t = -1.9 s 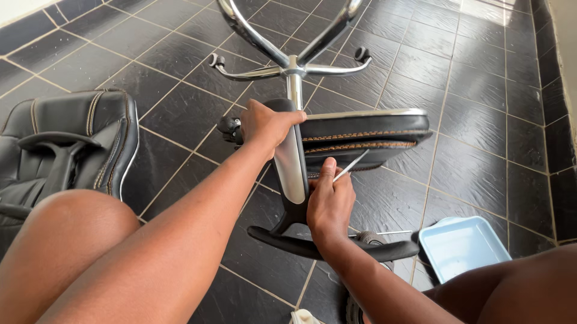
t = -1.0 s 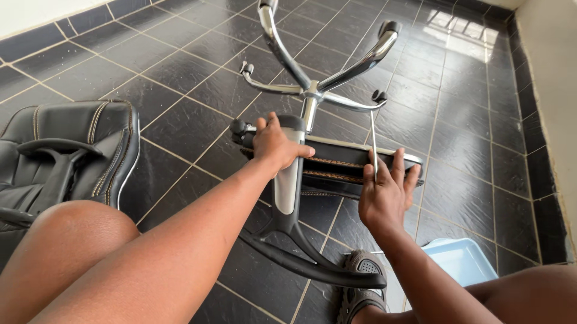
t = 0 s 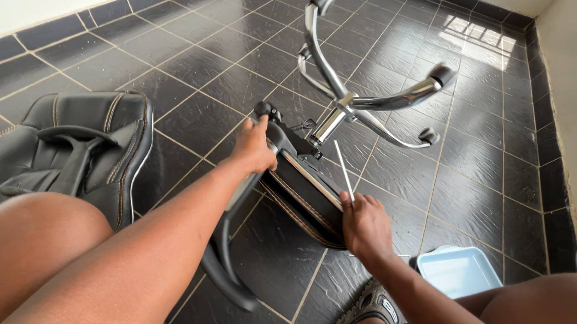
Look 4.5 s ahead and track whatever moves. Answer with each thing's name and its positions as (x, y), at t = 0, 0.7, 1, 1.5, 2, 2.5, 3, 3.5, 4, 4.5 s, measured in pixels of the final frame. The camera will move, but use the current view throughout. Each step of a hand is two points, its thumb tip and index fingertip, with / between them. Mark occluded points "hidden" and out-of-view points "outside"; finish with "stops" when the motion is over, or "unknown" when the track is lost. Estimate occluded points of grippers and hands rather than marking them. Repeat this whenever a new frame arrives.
black office chair seat with chrome wheeled base: (305, 176) (286, 182) (273, 197) (267, 208) (276, 183) (271, 188) (277, 189) (276, 189) (275, 185) (270, 186)
long silver hex key: (343, 169) (304, 171) (279, 179) (267, 177) (305, 167) (306, 168) (317, 163) (334, 159) (334, 156) (332, 142)
left hand: (274, 166)/(262, 111) (251, 142)/(270, 90) (257, 129)/(272, 90) (265, 192)/(210, 130) (255, 180)/(242, 129) (253, 180)/(247, 131) (244, 179)/(253, 131) (232, 173)/(252, 131) (234, 173)/(253, 132) (227, 145)/(233, 126)
right hand: (344, 190)/(353, 210) (303, 194)/(302, 219) (285, 196)/(271, 204) (266, 190)/(247, 199) (310, 183)/(293, 197) (312, 186)/(296, 200) (328, 177)/(308, 182) (345, 171)/(328, 179) (347, 158)/(324, 172) (337, 155)/(324, 157)

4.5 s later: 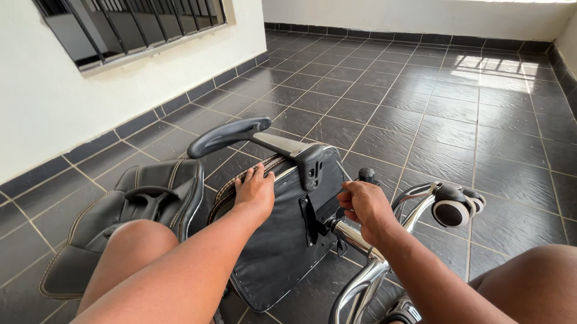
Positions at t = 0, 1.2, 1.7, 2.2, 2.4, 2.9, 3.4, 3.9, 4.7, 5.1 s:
black office chair seat with chrome wheeled base: (302, 216) (310, 214) (288, 220) stops
long silver hex key: (345, 174) (348, 180) (333, 190) (316, 179) (316, 183) (319, 199) (320, 211) (320, 207) (318, 209) (305, 190)
left hand: (266, 185)/(269, 171) (282, 197)/(269, 171) (257, 215)/(243, 188) (261, 212)/(241, 191) (270, 208)/(240, 186) (258, 201)/(234, 183) (256, 199)/(233, 186) (264, 200)/(243, 185) (265, 197)/(245, 182) (267, 192)/(254, 159)
right hand: (350, 183)/(341, 187) (360, 192)/(350, 193) (347, 197)/(340, 197) (327, 193)/(323, 185) (328, 197)/(322, 190) (334, 213)/(327, 206) (338, 225)/(332, 218) (336, 220)/(331, 211) (333, 224)/(326, 214) (314, 206)/(311, 196)

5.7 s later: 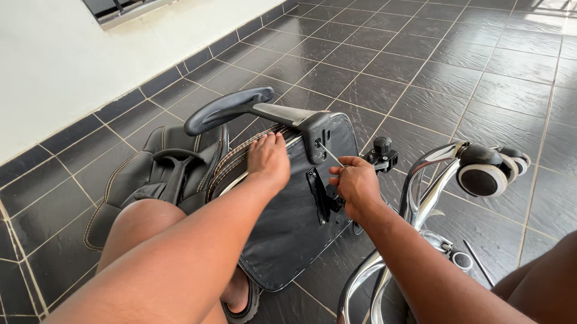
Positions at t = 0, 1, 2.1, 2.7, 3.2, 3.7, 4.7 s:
left hand: (281, 147)/(279, 125) (302, 180)/(294, 131) (300, 187)/(293, 132) (297, 188)/(292, 133) (298, 188)/(292, 133) (300, 188)/(294, 133) (302, 192)/(288, 140)
right hand: (345, 176)/(338, 160) (345, 166)/(338, 158) (350, 163)/(340, 180) (343, 179)/(347, 193) (342, 179)/(347, 195) (344, 182)/(356, 199) (360, 167)/(347, 176)

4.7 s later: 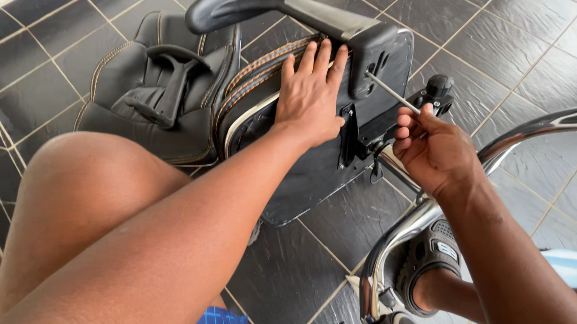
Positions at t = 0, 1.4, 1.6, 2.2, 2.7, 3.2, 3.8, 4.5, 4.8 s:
black office chair seat with chrome wheeled base: (338, 135) (380, 129) (375, 127) (385, 127) (389, 126) (404, 127) (409, 120) (405, 119) (395, 121)
long silver hex key: (394, 94) (399, 96) (399, 97) (399, 99) (386, 90) (386, 87) (409, 101) (421, 110) (414, 112)
left hand: (339, 122)/(341, 45) (344, 119)/(350, 36) (344, 120)/(351, 39) (353, 131)/(353, 40) (348, 128)/(353, 40) (344, 132)/(347, 43) (394, 90)/(415, 86) (390, 102)/(405, 102) (398, 125)/(396, 115)
right hand: (427, 104)/(405, 113) (397, 135)/(428, 146) (401, 138)/(426, 141) (400, 137)/(422, 132) (397, 105)/(394, 117) (402, 92)/(401, 100) (399, 116)/(393, 107) (413, 119)/(401, 129) (409, 121)/(399, 122)

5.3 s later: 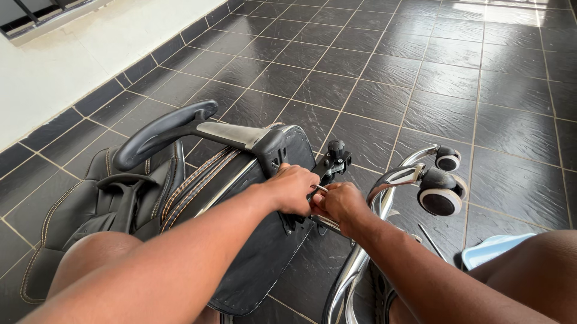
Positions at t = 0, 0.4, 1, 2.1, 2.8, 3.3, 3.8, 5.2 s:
black office chair seat with chrome wheeled base: (278, 212) (278, 212) (278, 212) (278, 212) (278, 212) (272, 215) (251, 234) (254, 222)
long silver hex key: (320, 188) (320, 190) (319, 188) (328, 188) (328, 187) (323, 178) (306, 172) (312, 186)
left hand: (307, 208)/(306, 196) (307, 207)/(307, 196) (300, 204)/(305, 193) (319, 204)/(311, 193) (321, 180)/(317, 185) (302, 181)/(310, 171) (254, 185)/(241, 160) (252, 196)/(239, 163)
right hand: (318, 193)/(313, 194) (315, 195)/(312, 197) (309, 200)/(314, 207) (321, 200)/(321, 204) (317, 197)/(323, 201) (322, 194)/(321, 196) (327, 183)/(323, 193) (324, 201)/(327, 205)

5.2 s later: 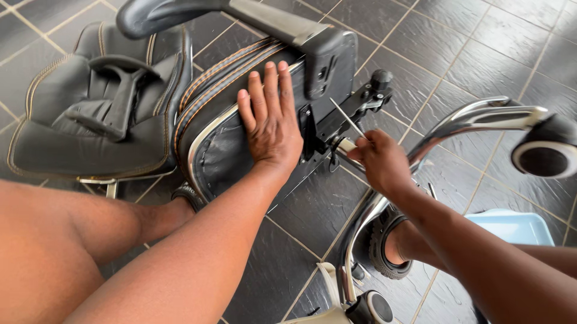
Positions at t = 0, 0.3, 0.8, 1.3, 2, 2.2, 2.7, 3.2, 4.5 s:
black office chair seat with chrome wheeled base: (298, 133) (316, 132) (327, 131) (323, 127) (305, 141) (277, 143) (278, 145) (283, 144) (294, 145)
long silver hex key: (348, 119) (340, 93) (344, 84) (333, 87) (303, 74) (297, 73) (297, 70) (293, 73) (292, 79)
left hand: (281, 112)/(278, 66) (287, 109)/(288, 55) (263, 127)/(271, 64) (274, 125)/(273, 62) (283, 122)/(253, 70) (283, 118)/(257, 69) (285, 117)/(259, 66) (283, 116)/(256, 64) (277, 118)/(249, 65)
right hand: (358, 138)/(357, 143) (349, 111)/(342, 119) (356, 101)/(348, 105) (346, 103)/(339, 106) (313, 95)/(313, 96) (306, 103)/(309, 101) (308, 99)/(308, 98) (306, 100)/(308, 98) (303, 102)/(305, 100)

